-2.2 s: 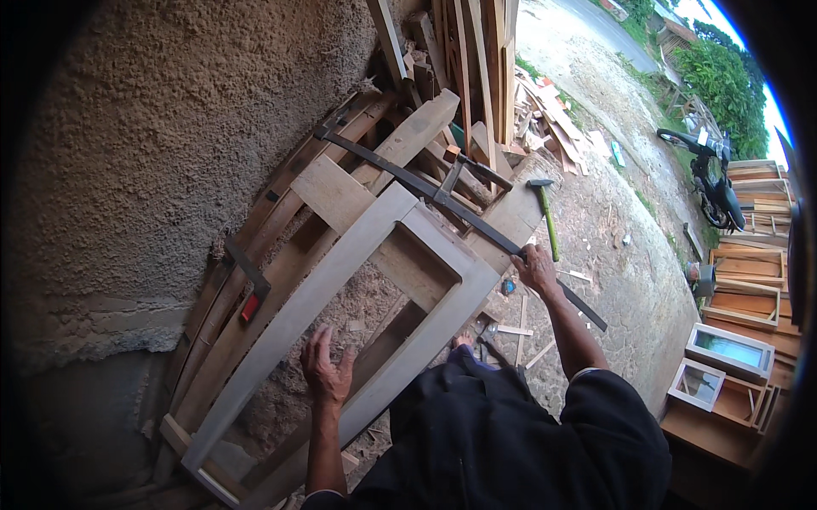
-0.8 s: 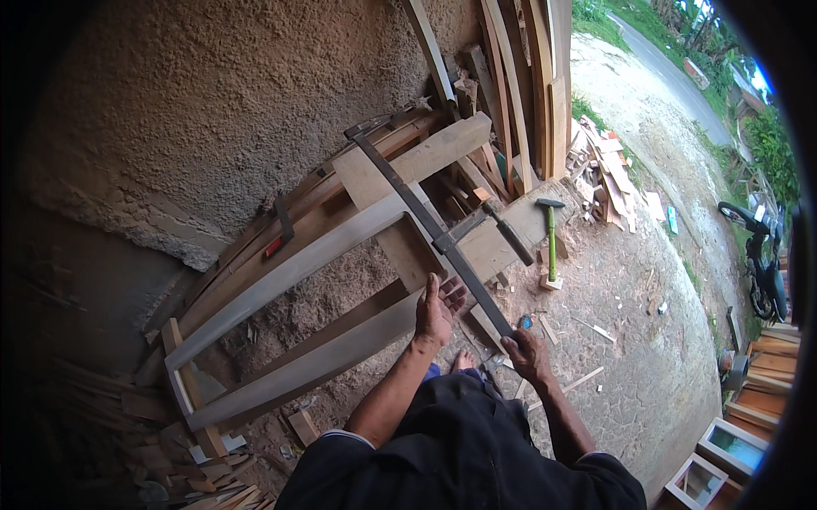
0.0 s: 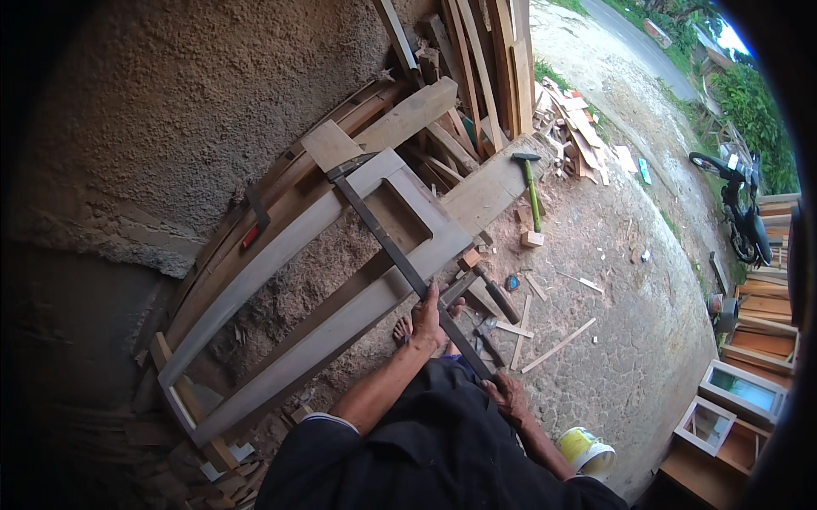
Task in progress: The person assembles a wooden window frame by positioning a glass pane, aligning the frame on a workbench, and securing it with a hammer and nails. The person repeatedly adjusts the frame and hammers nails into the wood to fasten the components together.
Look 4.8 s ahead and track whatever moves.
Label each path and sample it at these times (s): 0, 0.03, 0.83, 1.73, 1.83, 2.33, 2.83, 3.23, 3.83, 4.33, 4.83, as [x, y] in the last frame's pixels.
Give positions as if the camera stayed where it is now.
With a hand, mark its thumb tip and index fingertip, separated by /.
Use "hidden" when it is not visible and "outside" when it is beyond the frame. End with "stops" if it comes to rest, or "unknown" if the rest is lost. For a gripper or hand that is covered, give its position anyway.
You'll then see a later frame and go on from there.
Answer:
left hand: [433, 283]/[445, 286] [433, 283]/[445, 287] [426, 283]/[433, 292] [408, 276]/[418, 290] [406, 277]/[417, 291] [405, 275]/[417, 303] [407, 275]/[419, 304] [405, 276]/[419, 304] [415, 278]/[428, 302] [359, 167]/[343, 151] [359, 166]/[346, 164]
right hand: [483, 383]/[493, 386] [483, 383]/[493, 385] [473, 378]/[481, 377] [470, 384]/[478, 381] [472, 382]/[477, 375] [490, 313]/[491, 312] [500, 309]/[486, 316] [492, 307]/[485, 311] [479, 309]/[483, 306] [476, 305]/[489, 287] [471, 306]/[483, 295]

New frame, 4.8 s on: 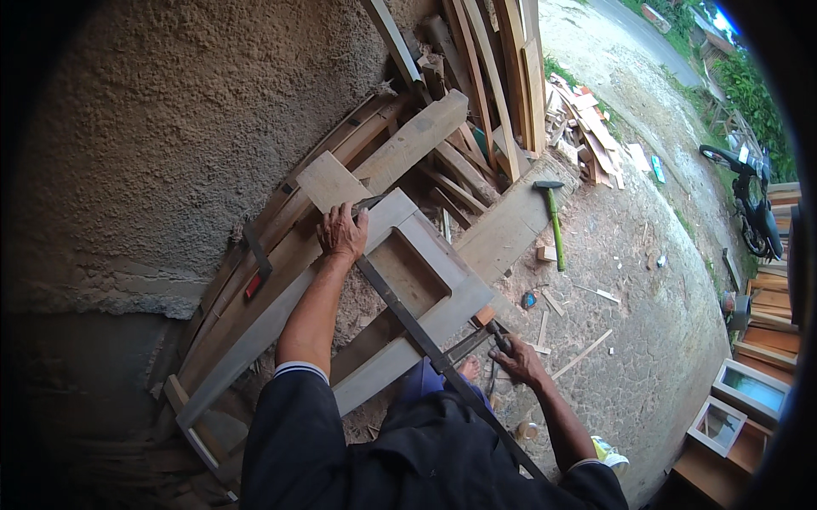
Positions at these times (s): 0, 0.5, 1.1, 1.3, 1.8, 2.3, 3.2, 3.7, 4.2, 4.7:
green-handled hammer: [554, 219] [554, 219] [554, 219] [554, 219] [554, 219] [554, 219] [554, 219] [554, 219] [556, 214] [435, 154]
right hand: [490, 357]/[502, 341] [490, 360]/[494, 350] [495, 356]/[506, 341] [500, 353]/[505, 349] [498, 353]/[504, 347] [501, 356]/[508, 348] [498, 357]/[503, 346] [491, 366]/[495, 364] [555, 234]/[570, 214] [456, 162]/[455, 156]

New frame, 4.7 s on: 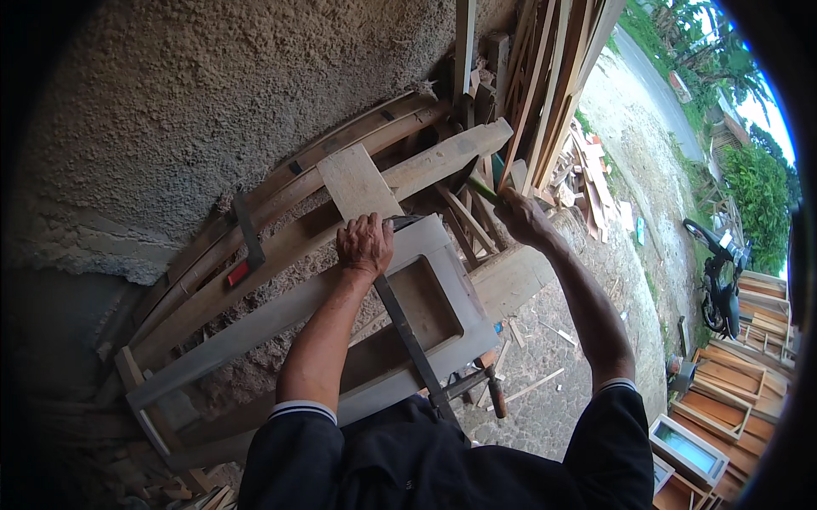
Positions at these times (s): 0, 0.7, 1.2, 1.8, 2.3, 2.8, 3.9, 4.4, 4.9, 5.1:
green-handled hammer: [480, 187] [432, 192] [428, 193] [511, 238] [528, 276] [528, 293] stops
left hand: [388, 223]/[376, 224] [390, 225]/[377, 227] [389, 224]/[376, 226] [384, 222]/[370, 224] [377, 218]/[362, 219] [376, 220]/[361, 221] [379, 221]/[363, 220] [377, 216]/[361, 210] [389, 355]/[383, 325] [403, 410]/[403, 390]
right hand: [497, 203]/[495, 194] [444, 194]/[438, 187] [436, 202]/[424, 194] [505, 251]/[515, 232] [517, 290]/[531, 281] [474, 380]/[490, 366] [476, 398]/[479, 400] [476, 408]/[501, 392] [483, 421]/[511, 405] [448, 464]/[459, 443]

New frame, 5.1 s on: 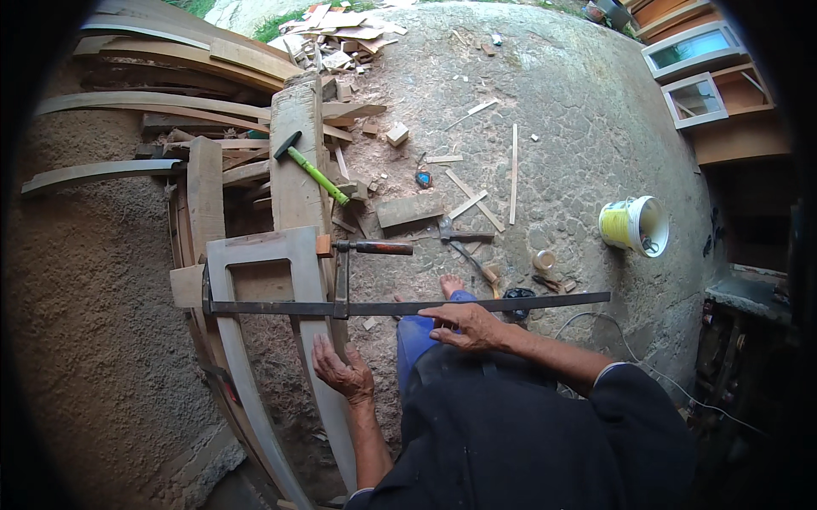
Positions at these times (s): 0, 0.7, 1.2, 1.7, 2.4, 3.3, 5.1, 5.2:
left hand: [348, 344]/[326, 334] [405, 319]/[410, 313] [453, 330]/[438, 275] [447, 265]/[448, 254] [414, 279]/[413, 273] [429, 273]/[429, 268] [434, 260]/[461, 253] [434, 260]/[461, 253]
right hand: [437, 337]/[424, 311] [479, 334]/[479, 321] [481, 279]/[483, 275] [505, 272]/[504, 268] [506, 266]/[508, 262] [506, 259]/[504, 262] [471, 273]/[467, 271] [470, 274]/[467, 272]

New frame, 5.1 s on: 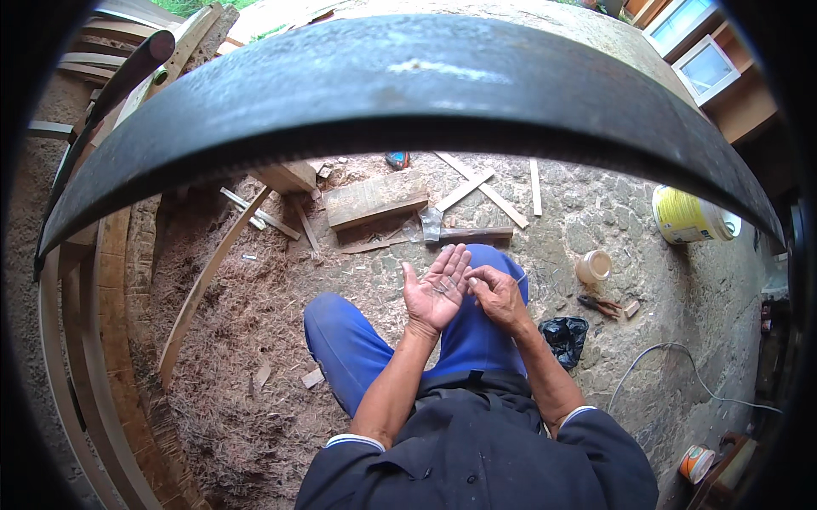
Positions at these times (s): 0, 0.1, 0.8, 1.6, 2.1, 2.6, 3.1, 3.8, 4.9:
green-handled hammer: [157, 79] [157, 79] [157, 79] [157, 79] [157, 79] [157, 79] [157, 79] [157, 79] [85, 66]
handful of small nails: [443, 288] [442, 288] [406, 302] [411, 282] [415, 267] [335, 250] [319, 397] hidden hidden
left hand: [403, 261]/[453, 245] [402, 260]/[453, 244] [396, 270]/[412, 276] [371, 299]/[381, 319] [414, 264]/[420, 263] [334, 256]/[336, 252] [329, 401]/[322, 392] [65, 187]/[80, 188] [108, 163]/[113, 164]
right hand: [472, 279]/[467, 277] [472, 282]/[467, 280] [555, 270]/[552, 270] [529, 280]/[531, 279] [485, 222]/[483, 226] [347, 250]/[355, 250] [315, 401]/[330, 390] [103, 85]/[110, 76] [101, 75]/[110, 57]

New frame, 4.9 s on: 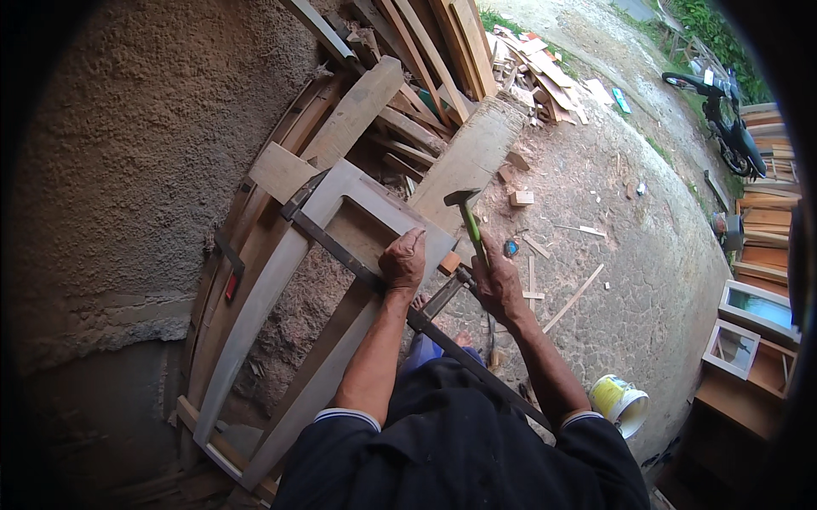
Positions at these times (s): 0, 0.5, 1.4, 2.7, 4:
green-handled hammer: [471, 227] [447, 241] [451, 238] [445, 242] [429, 224]
left hand: [422, 234]/[420, 230] [424, 234]/[422, 232] [411, 234]/[411, 224] [412, 232]/[412, 223] [407, 254]/[409, 236]
right hand: [478, 262]/[482, 230] [471, 284]/[460, 244] [471, 281]/[460, 244] [469, 284]/[458, 247] [427, 269]/[430, 263]

